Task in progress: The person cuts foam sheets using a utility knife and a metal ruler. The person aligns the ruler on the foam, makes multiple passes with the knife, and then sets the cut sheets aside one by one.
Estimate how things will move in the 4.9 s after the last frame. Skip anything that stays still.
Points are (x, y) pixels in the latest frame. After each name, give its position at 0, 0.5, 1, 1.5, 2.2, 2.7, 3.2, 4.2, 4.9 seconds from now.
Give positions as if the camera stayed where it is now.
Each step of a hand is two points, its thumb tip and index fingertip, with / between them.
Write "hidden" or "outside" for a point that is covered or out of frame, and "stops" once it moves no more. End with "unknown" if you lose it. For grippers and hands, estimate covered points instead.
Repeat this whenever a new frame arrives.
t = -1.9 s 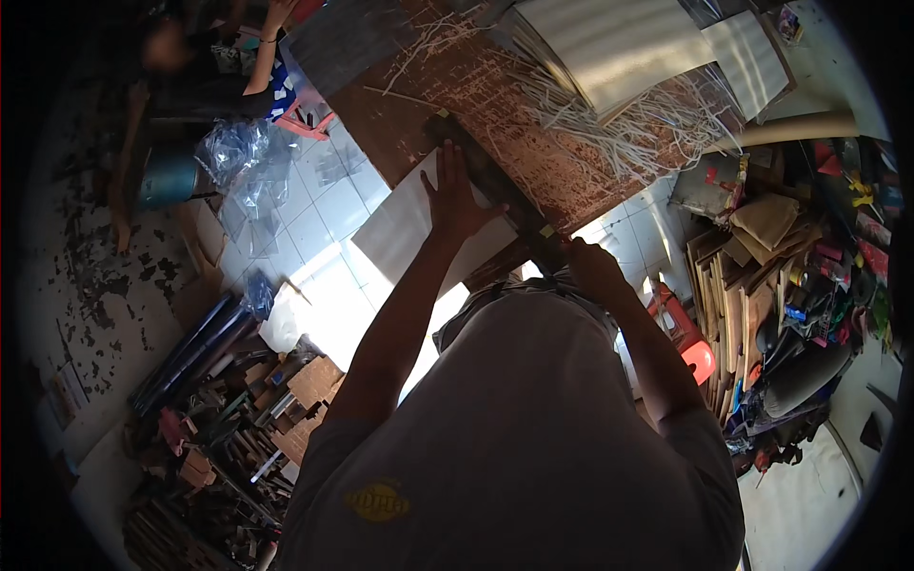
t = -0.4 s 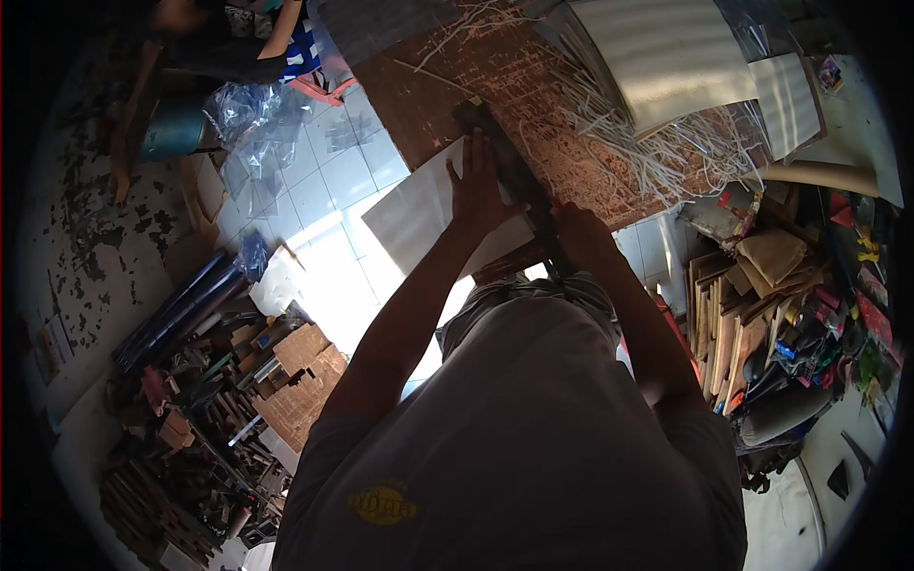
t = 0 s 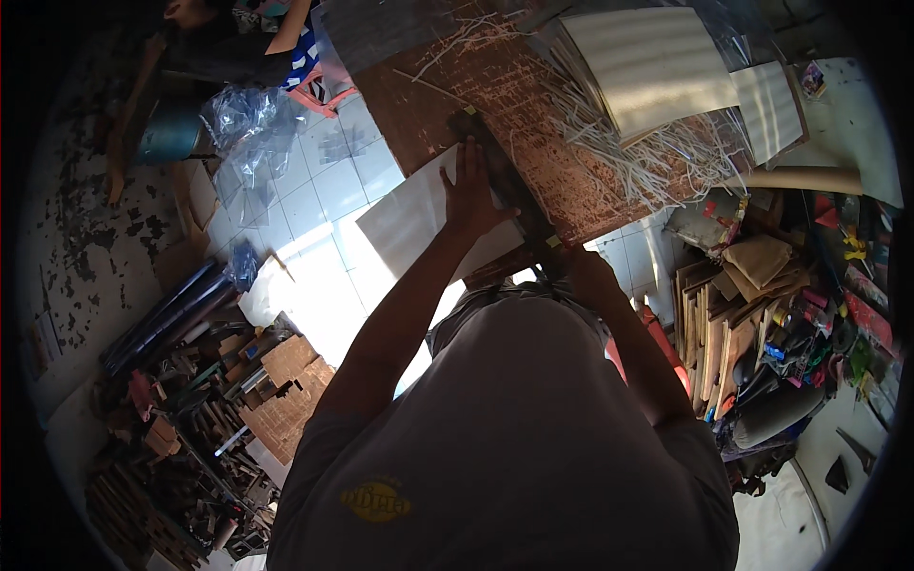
red utility knife: (564, 248) (510, 143) (503, 143) (573, 251) (497, 136) (556, 225) (572, 252) (496, 142) (573, 255)
right hand: (569, 265)/(569, 256) (504, 142)/(518, 149) (504, 146)/(514, 154) (575, 267)/(580, 260) (494, 133)/(505, 143) (557, 240)/(557, 233) (570, 262)/(580, 263) (491, 145)/(504, 151) (573, 267)/(580, 266)

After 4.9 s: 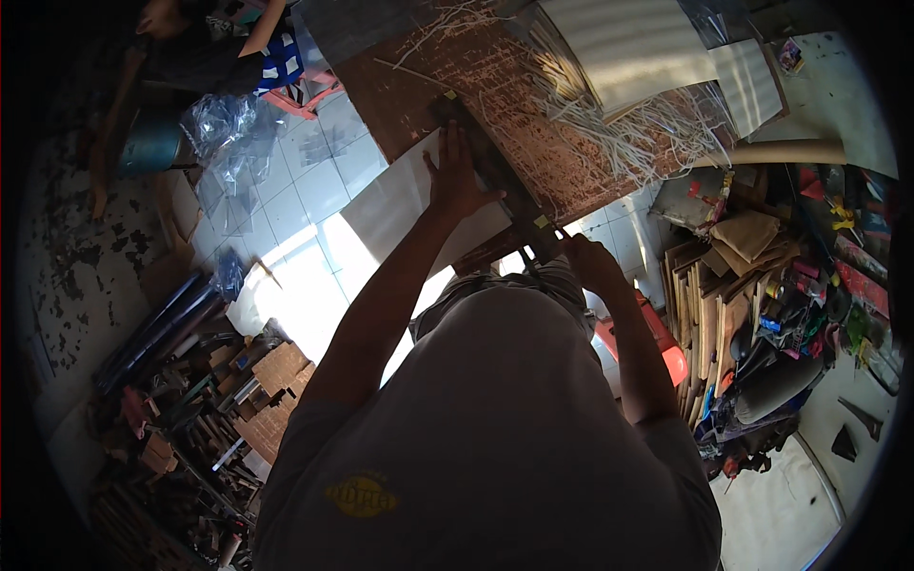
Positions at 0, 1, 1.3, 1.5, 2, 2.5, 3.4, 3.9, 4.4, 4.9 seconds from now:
red utility knife: (563, 234) (541, 228) (540, 222) (543, 233) (550, 234) (539, 228) (541, 226) (545, 223) (563, 220) (524, 229)
right hand: (563, 246)/(570, 245) (540, 239)/(547, 241) (534, 235)/(543, 241) (540, 242)/(550, 250) (549, 244)/(552, 257) (533, 241)/(545, 245) (533, 236)/(546, 243) (540, 234)/(550, 240) (555, 230)/(567, 226) (505, 255)/(534, 230)

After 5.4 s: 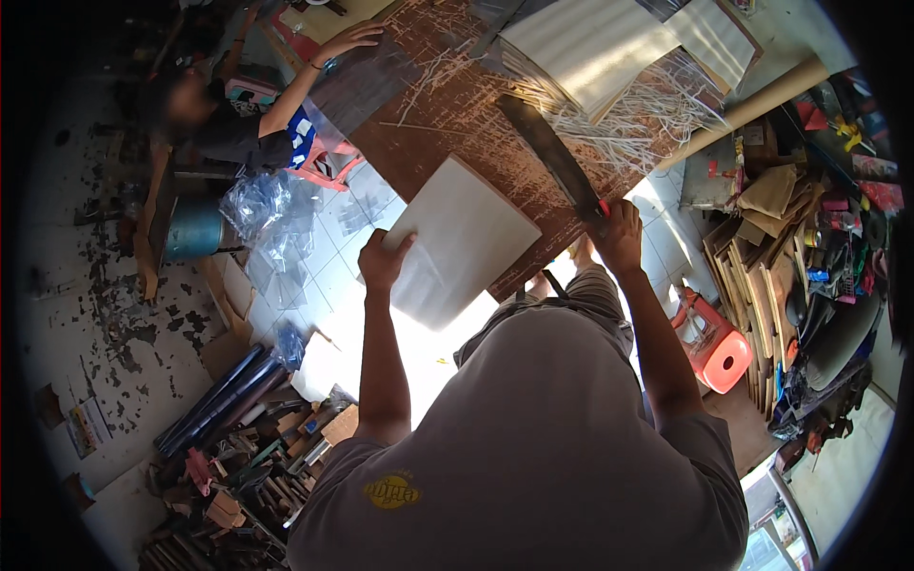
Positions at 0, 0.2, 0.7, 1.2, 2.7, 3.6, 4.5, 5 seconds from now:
red utility knife: (601, 206) (573, 187) (654, 142) (559, 185) (546, 215) (801, 74) (717, 56) (634, 197)
white foam sheet: (457, 243) (462, 253) (470, 259) (466, 268) (470, 273) (718, 81) (717, 42) (716, 39)
white foam sheet: (588, 46) (588, 46) (588, 46) (588, 46) (588, 46) (588, 46) (645, 8) (568, 39)
left hand: (415, 236)/(392, 241) (422, 240)/(396, 241) (429, 247)/(402, 246) (439, 240)/(416, 247) (440, 247)/(419, 262) (540, 147)/(527, 132) (563, 87)/(531, 93) (453, 166)/(441, 161)
right hand: (592, 224)/(607, 204) (552, 208)/(565, 197) (615, 152)/(628, 157) (556, 194)/(563, 189) (538, 221)/(552, 227) (782, 76)/(792, 83) (707, 66)/(715, 54) (628, 207)/(632, 198)

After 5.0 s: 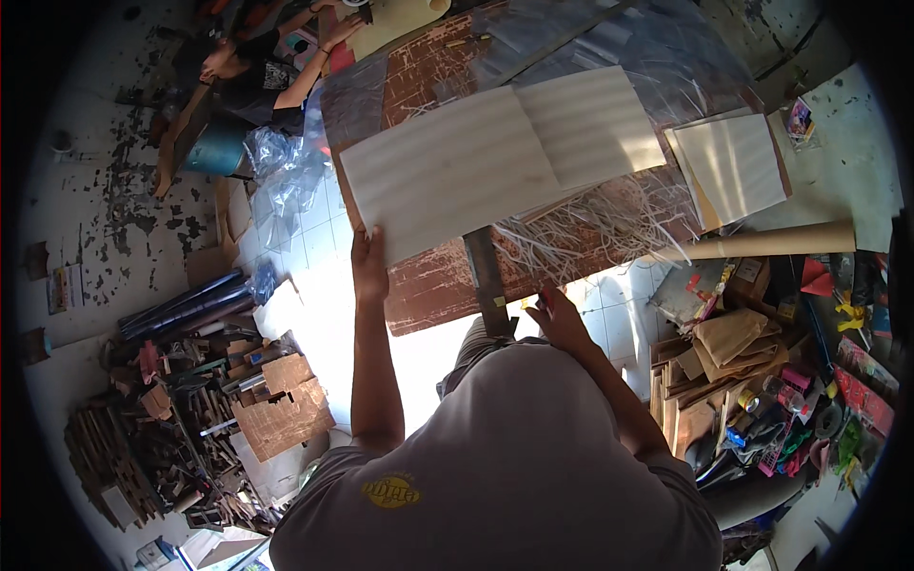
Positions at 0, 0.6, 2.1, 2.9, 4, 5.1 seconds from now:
red utility knife: (543, 300) (529, 294) (553, 324) (545, 328) (513, 305) (505, 305)
dark metal ruler: (483, 264) (481, 243) (495, 264) (486, 267) (447, 253) (442, 263)
white foam sheet: (448, 171) (399, 268) (303, 227) (237, 260) (384, 275) (384, 278)
left hand: (376, 227)/(376, 215) (363, 313)/(363, 312) (282, 249)/(299, 248) (284, 269)/(295, 274) (421, 301)/(442, 319) (449, 264)/(429, 219)
right hand: (530, 308)/(542, 299) (505, 308)/(523, 300) (526, 324)/(535, 333) (524, 326)/(534, 333) (487, 314)/(495, 315) (485, 313)/(493, 316)

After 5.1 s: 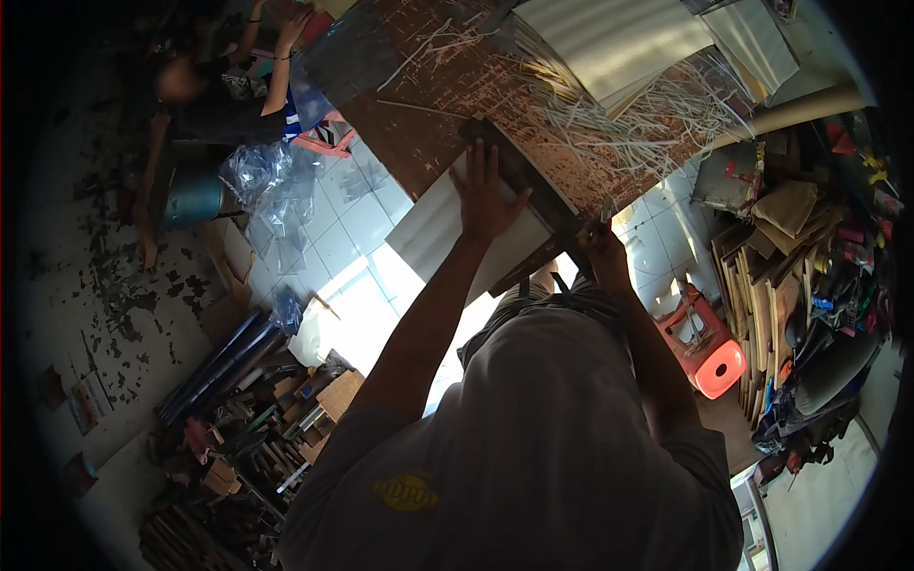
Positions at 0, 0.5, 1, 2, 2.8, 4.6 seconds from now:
red utility knife: (601, 221) (605, 218) (606, 218) (515, 132) (598, 232) (537, 157)
right hand: (583, 237)/(592, 238) (582, 239)/(591, 229) (584, 237)/(595, 238) (508, 131)/(520, 135) (600, 248)/(604, 243) (534, 164)/(545, 163)

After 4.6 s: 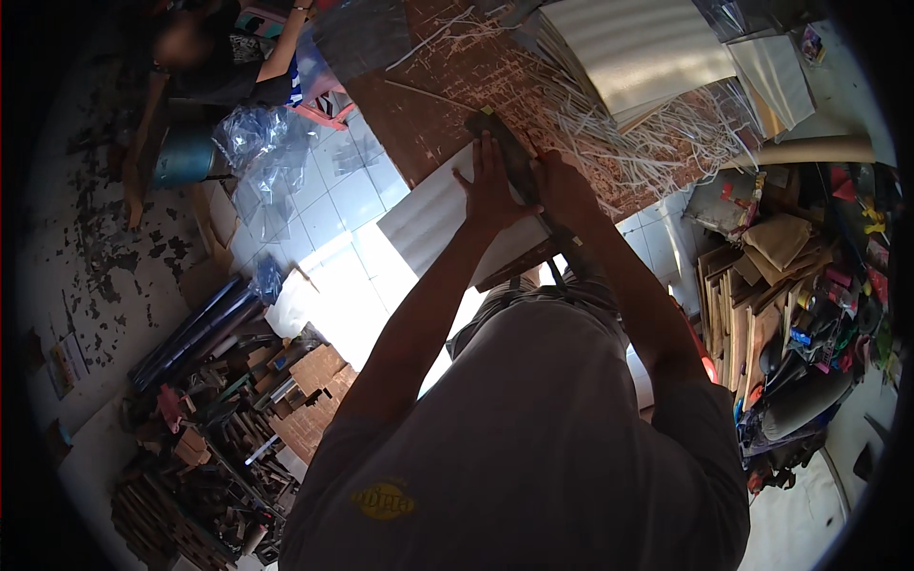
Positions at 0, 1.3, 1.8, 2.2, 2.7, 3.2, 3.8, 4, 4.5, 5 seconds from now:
red utility knife: (540, 160) (551, 169) (510, 140) (594, 240) (516, 131) (553, 181) (598, 240) (597, 242) (573, 208) (514, 135)
right hand: (536, 166)/(547, 166) (550, 176)/(565, 186) (505, 142)/(520, 145) (593, 253)/(598, 249) (511, 131)/(528, 135) (543, 190)/(558, 188) (592, 255)/(602, 256) (591, 257)/(598, 255) (572, 215)/(583, 218) (507, 136)/(522, 139)

